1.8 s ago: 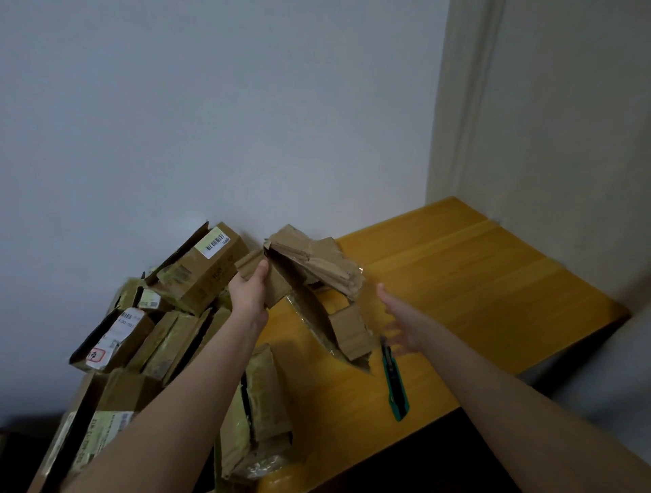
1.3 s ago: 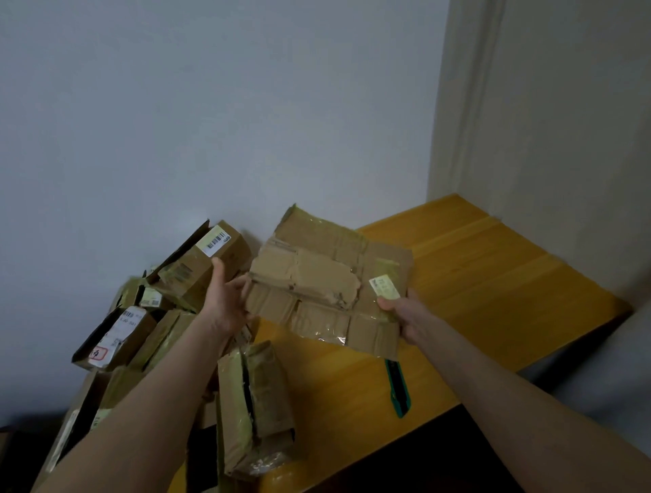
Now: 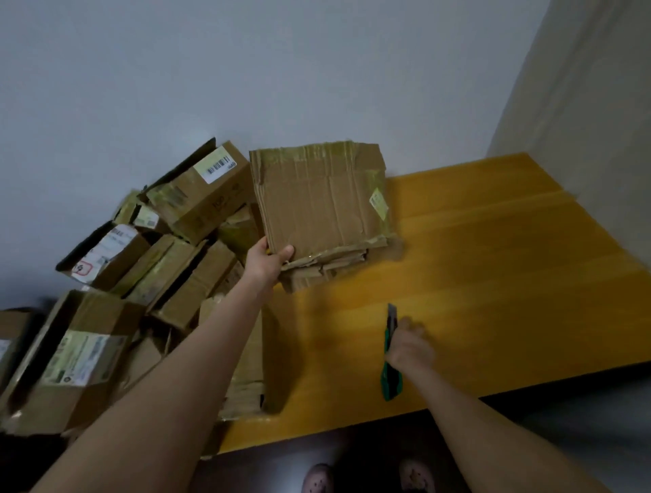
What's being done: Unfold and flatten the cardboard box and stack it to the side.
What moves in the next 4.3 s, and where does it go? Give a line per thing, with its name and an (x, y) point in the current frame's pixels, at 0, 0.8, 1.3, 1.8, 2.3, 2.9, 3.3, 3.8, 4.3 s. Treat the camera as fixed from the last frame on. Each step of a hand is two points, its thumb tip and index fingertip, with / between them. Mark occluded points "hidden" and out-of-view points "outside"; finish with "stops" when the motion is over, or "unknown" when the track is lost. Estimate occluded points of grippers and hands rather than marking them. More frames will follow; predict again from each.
brown cardboard box with small pale sticker: (321, 205) (368, 323) (368, 329) (366, 327) (363, 323) (365, 328) (364, 327) (366, 307) (426, 230)
green and black utility knife: (391, 352) (452, 310) stops
left hand: (290, 246)/(282, 236) (326, 361)/(291, 311) (382, 359)/(353, 323) (374, 351)/(350, 316) (358, 310)/(340, 284) (374, 346)/(349, 315) (369, 342)/(348, 313) (309, 292)/(292, 285) (374, 234)/(363, 228)
right hand: (392, 352)/(409, 319) (399, 322)/(418, 281) (368, 339)/(377, 301) (367, 334)/(375, 299) (358, 303)/(364, 275) (373, 334)/(375, 306) (373, 333)/(373, 303) (413, 299)/(431, 265) (491, 221)/(513, 193)

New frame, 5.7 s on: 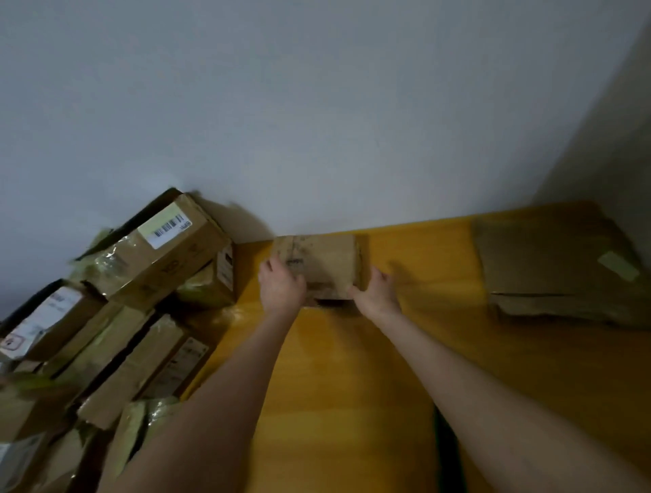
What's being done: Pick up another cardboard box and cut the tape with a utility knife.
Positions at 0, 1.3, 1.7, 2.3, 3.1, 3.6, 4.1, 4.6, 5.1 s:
small yellow-taped cardboard box with white label: (320, 266) (288, 397) (292, 400) (288, 402) (277, 391) (275, 390) (279, 386) (279, 449) (255, 433)
green and black utility knife: (449, 452) (449, 452) (449, 452) (383, 437) (360, 453) (346, 474) outside (337, 395) (313, 375)
left hand: (295, 274)/(273, 251) (249, 356)/(242, 329) (303, 425)/(333, 355) (307, 415)/(330, 354) (289, 402)/(324, 349) (294, 395)/(325, 347) (297, 392)/(326, 343) (316, 411)/(291, 332) (279, 364)/(270, 327)
right hand: (345, 283)/(373, 264) (335, 382)/(371, 360) (362, 389)/(373, 378) (380, 449)/(396, 448) (352, 451)/(369, 418) (333, 476)/(356, 432) outside/(354, 461) (333, 395)/(333, 387) (305, 372)/(304, 369)

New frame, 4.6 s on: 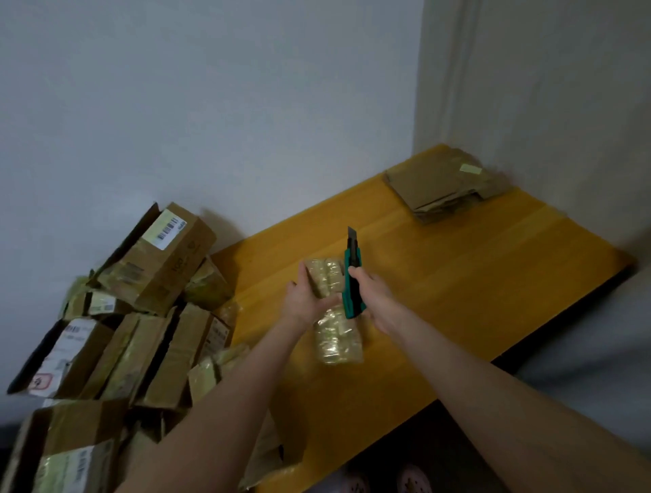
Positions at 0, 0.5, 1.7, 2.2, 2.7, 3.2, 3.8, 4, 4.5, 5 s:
small yellow-taped cardboard box with white label: (333, 311) (315, 309) (317, 310) (315, 310) (319, 314) (315, 315) (305, 308) (296, 292) (304, 296) (296, 292)
green and black utility knife: (352, 274) (330, 271) (344, 312) (341, 304) (342, 315) (337, 316) (348, 330) (369, 331) (350, 293) (367, 300)
left hand: (343, 294)/(301, 262) (305, 276)/(286, 260) (301, 276)/(291, 265) (295, 276)/(284, 267) (297, 280)/(288, 271) (281, 275)/(281, 277) (267, 276)/(268, 277) (249, 277)/(248, 278) (265, 310)/(245, 289) (314, 310)/(314, 261)
right hand: (350, 269)/(346, 275) (326, 267)/(323, 272) (335, 308)/(329, 276) (328, 298)/(326, 265) (327, 307)/(323, 272) (327, 306)/(315, 276) (333, 331)/(326, 303) (358, 331)/(348, 303) (346, 290)/(346, 292) (363, 296)/(361, 300)

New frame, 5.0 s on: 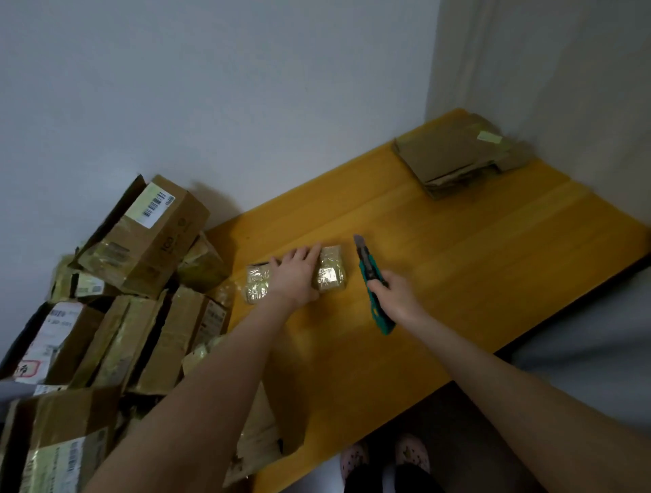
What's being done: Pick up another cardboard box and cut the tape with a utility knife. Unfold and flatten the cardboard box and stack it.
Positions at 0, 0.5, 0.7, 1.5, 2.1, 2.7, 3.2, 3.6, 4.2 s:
small yellow-taped cardboard box with white label: (297, 273) (296, 272) (295, 271) (297, 269) (324, 294) (321, 299) (324, 292) (331, 283) (344, 270)
green and black utility knife: (373, 285) (374, 299) (373, 304) (385, 305) stops
left hand: (316, 293)/(316, 241) (321, 289)/(316, 241) (324, 290)/(317, 241) (322, 285)/(315, 240) (336, 277)/(316, 263) (307, 284)/(307, 266) (304, 271)/(291, 242) (305, 253)/(304, 263) (329, 249)/(330, 263)
right hand: (369, 280)/(367, 284) (367, 295)/(364, 269) (367, 301)/(364, 274) (379, 299)/(378, 276) (348, 266)/(354, 278) (339, 293)/(340, 293) (335, 271)/(344, 285) (350, 255)/(350, 266) (335, 256)/(369, 251)

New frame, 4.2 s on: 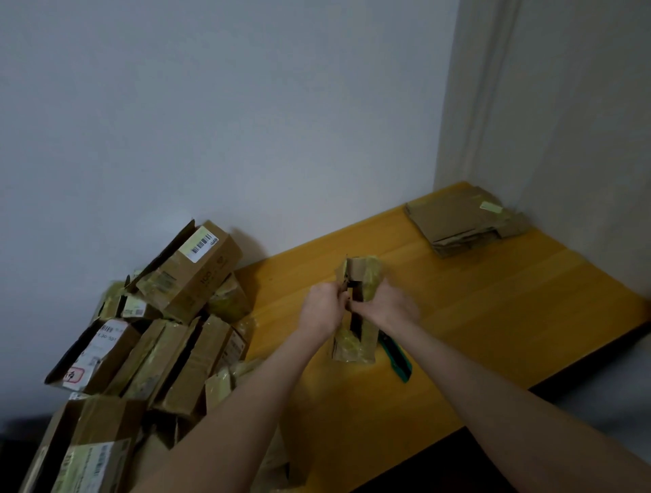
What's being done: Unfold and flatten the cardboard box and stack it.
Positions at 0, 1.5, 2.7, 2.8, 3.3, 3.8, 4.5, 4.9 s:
small yellow-taped cardboard box with white label: (356, 310) (357, 311) (327, 326) (327, 315) (323, 305) (326, 307) stops
green and black utility knife: (395, 356) (395, 356) (395, 356) (395, 356) (395, 356) (388, 345) (391, 344) (384, 349)
left hand: (344, 291)/(344, 302) (344, 286)/(340, 289) (331, 303)/(333, 296) (330, 291)/(336, 269) (345, 321)/(345, 290) (344, 326)/(344, 301) stops
right hand: (348, 298)/(378, 296) (385, 267)/(394, 287) (357, 295)/(364, 307) (358, 288)/(369, 302) (358, 279)/(359, 292) (381, 320)/(394, 325) (386, 348)/(385, 329) (378, 351)/(373, 334)

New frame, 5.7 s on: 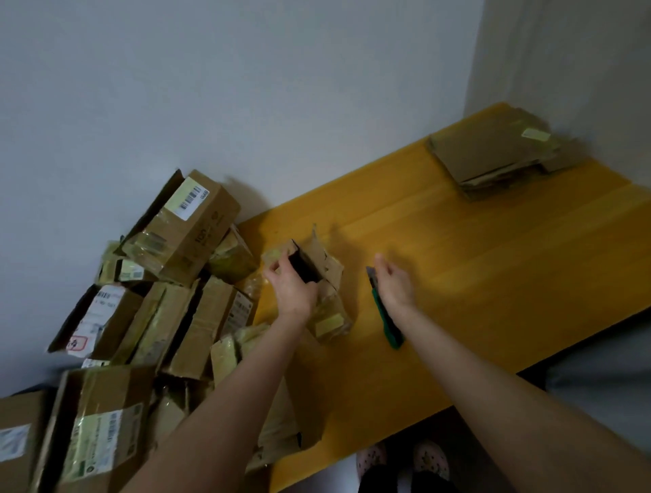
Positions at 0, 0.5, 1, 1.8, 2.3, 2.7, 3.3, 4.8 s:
small yellow-taped cardboard box with white label: (308, 285) (306, 278) (339, 259) (336, 247) (339, 229) (327, 246) (333, 235) (345, 232)
left hand: (312, 285)/(285, 250) (280, 269)/(271, 264) (314, 224)/(318, 225) (284, 247)/(284, 243) (279, 234)/(284, 259) (295, 251)/(292, 227) (301, 270)/(279, 208) (275, 232)/(279, 238)
right hand: (375, 253)/(375, 267) (344, 274)/(328, 267) (342, 235)/(359, 178) (398, 199)/(396, 217) (394, 211)/(386, 202) (370, 223)/(394, 214) (393, 198)/(386, 217) (412, 221)/(404, 216)

